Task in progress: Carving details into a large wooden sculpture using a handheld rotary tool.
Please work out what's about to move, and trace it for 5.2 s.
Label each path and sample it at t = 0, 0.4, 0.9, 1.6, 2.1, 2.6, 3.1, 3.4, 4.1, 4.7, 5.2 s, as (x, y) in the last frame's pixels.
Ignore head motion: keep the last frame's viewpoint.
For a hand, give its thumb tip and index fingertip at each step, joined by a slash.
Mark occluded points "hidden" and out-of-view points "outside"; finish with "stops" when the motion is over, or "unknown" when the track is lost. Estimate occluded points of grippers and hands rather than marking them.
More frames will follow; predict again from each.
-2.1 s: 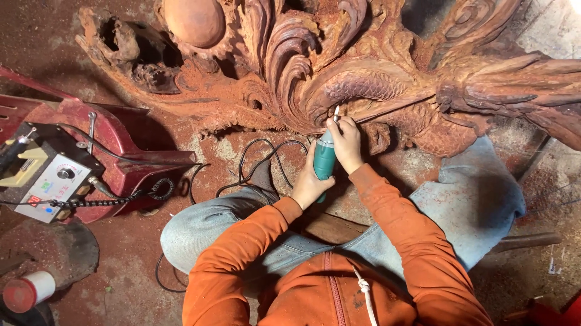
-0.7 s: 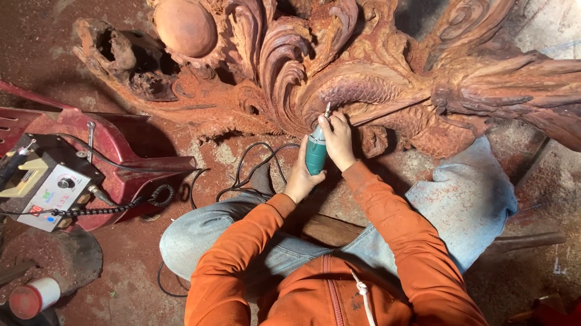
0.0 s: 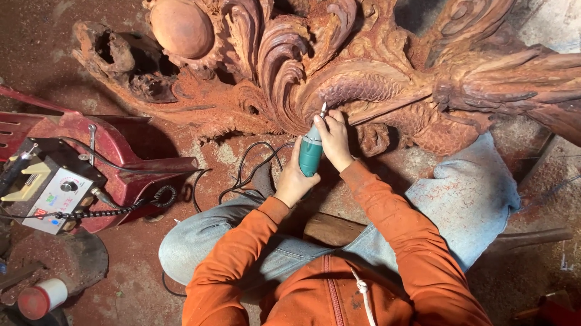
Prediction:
teal handheld rotary tool: (310, 152) (312, 152) (313, 154) (315, 154) (318, 153) (318, 151) (316, 153) (314, 152) (306, 150) (306, 144) (306, 139)
left hand: (320, 177)/(300, 137) (320, 176)/(300, 137) (323, 179)/(300, 140) (326, 180)/(303, 142) (325, 179)/(304, 139) (325, 178)/(304, 139) (324, 178)/(303, 140) (321, 179)/(301, 138) (312, 171)/(295, 134) (308, 167)/(297, 128) (302, 162)/(296, 122)
right hand: (315, 117)/(318, 127) (317, 114)/(317, 126) (315, 116)/(315, 128) (317, 118)/(315, 126) (322, 117)/(315, 122) (322, 116)/(315, 115) (320, 117)/(315, 120) (319, 117)/(314, 119) (311, 119)/(315, 126) (317, 116)/(317, 122) (321, 111)/(320, 119)

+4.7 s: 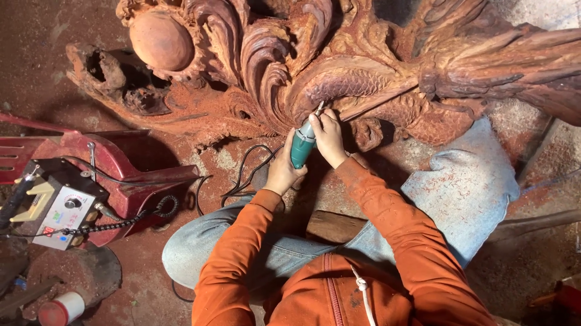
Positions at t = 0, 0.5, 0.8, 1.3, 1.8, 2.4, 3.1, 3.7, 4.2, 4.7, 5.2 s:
teal handheld rotary tool: (302, 145) (302, 140) (302, 139) (300, 141) (300, 143) (301, 146) (305, 147) (299, 144) (311, 150) stops
left hand: (307, 167)/(293, 129) (300, 163)/(291, 123) (297, 162)/(290, 123) (299, 164)/(290, 125) (301, 165)/(291, 127) (304, 167)/(290, 130) (309, 170)/(294, 131) (300, 167)/(290, 127) (323, 172)/(299, 135) (327, 170)/(302, 135) (328, 169)/(302, 135)

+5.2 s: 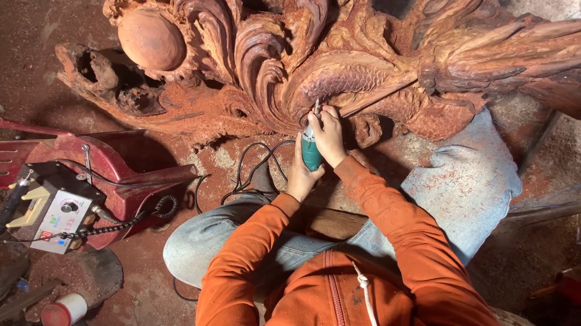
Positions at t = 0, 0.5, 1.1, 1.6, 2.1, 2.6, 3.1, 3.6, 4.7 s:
teal handheld rotary tool: (310, 149) (313, 149) (311, 150) (307, 149) (310, 152) (311, 152) (312, 152) (304, 147) (295, 138)
left hand: (326, 167)/(299, 134) (329, 166)/(301, 133) (329, 167)/(300, 134) (318, 168)/(295, 133) (327, 174)/(299, 139) (326, 173)/(299, 139) (327, 174)/(301, 137) (306, 175)/(291, 132) (302, 165)/(284, 123)
right hand: (310, 115)/(313, 118) (312, 116)/(315, 116) (310, 117)/(313, 119) (308, 116)/(312, 118) (307, 118)/(311, 122) (308, 116)/(310, 121) (310, 115)/(312, 123) (312, 114)/(312, 122) (298, 102)/(299, 115)

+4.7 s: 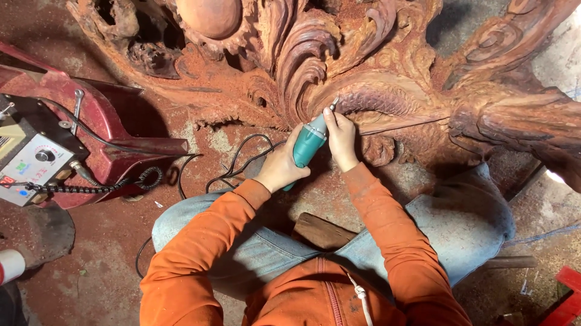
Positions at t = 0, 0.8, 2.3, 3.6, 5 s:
teal handheld rotary tool: (309, 143) (296, 130) (304, 135) (316, 148) (325, 155)
left hand: (309, 171)/(301, 124) (283, 159)/(287, 110) (293, 165)/(293, 113) (320, 174)/(302, 129) (330, 183)/(307, 134)
right hand: (323, 109)/(318, 122) (313, 99)/(310, 105) (322, 106)/(311, 103) (328, 107)/(315, 110) (335, 114)/(322, 115)

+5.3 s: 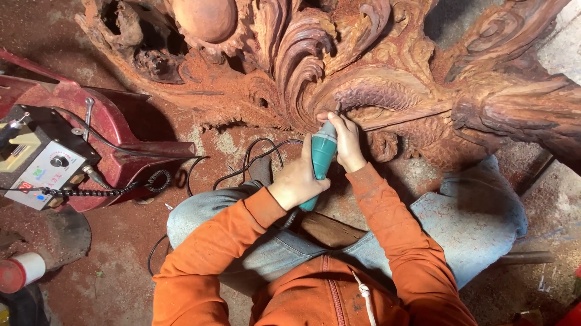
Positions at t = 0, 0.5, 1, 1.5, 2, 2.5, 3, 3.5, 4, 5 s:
teal handheld rotary tool: (323, 154) (323, 153) (324, 153) (315, 152) (313, 150) (311, 148) (312, 150) (312, 151) (313, 152) (310, 147)
left hand: (328, 181)/(305, 135) (336, 179)/(307, 136) (332, 179)/(307, 134) (313, 180)/(299, 134) (311, 178)/(300, 132) (307, 174)/(299, 129) (311, 175)/(301, 131) (315, 176)/(301, 133) (317, 176)/(301, 133) (307, 174)/(298, 131)
right hand: (329, 115)/(319, 116) (328, 111)/(316, 115) (332, 111)/(321, 115) (325, 116)/(316, 121) (325, 116)/(316, 123) (323, 117)/(323, 126) (323, 117)/(323, 128) (320, 117)/(322, 127) (321, 116)/(322, 127) (323, 115)/(319, 118)

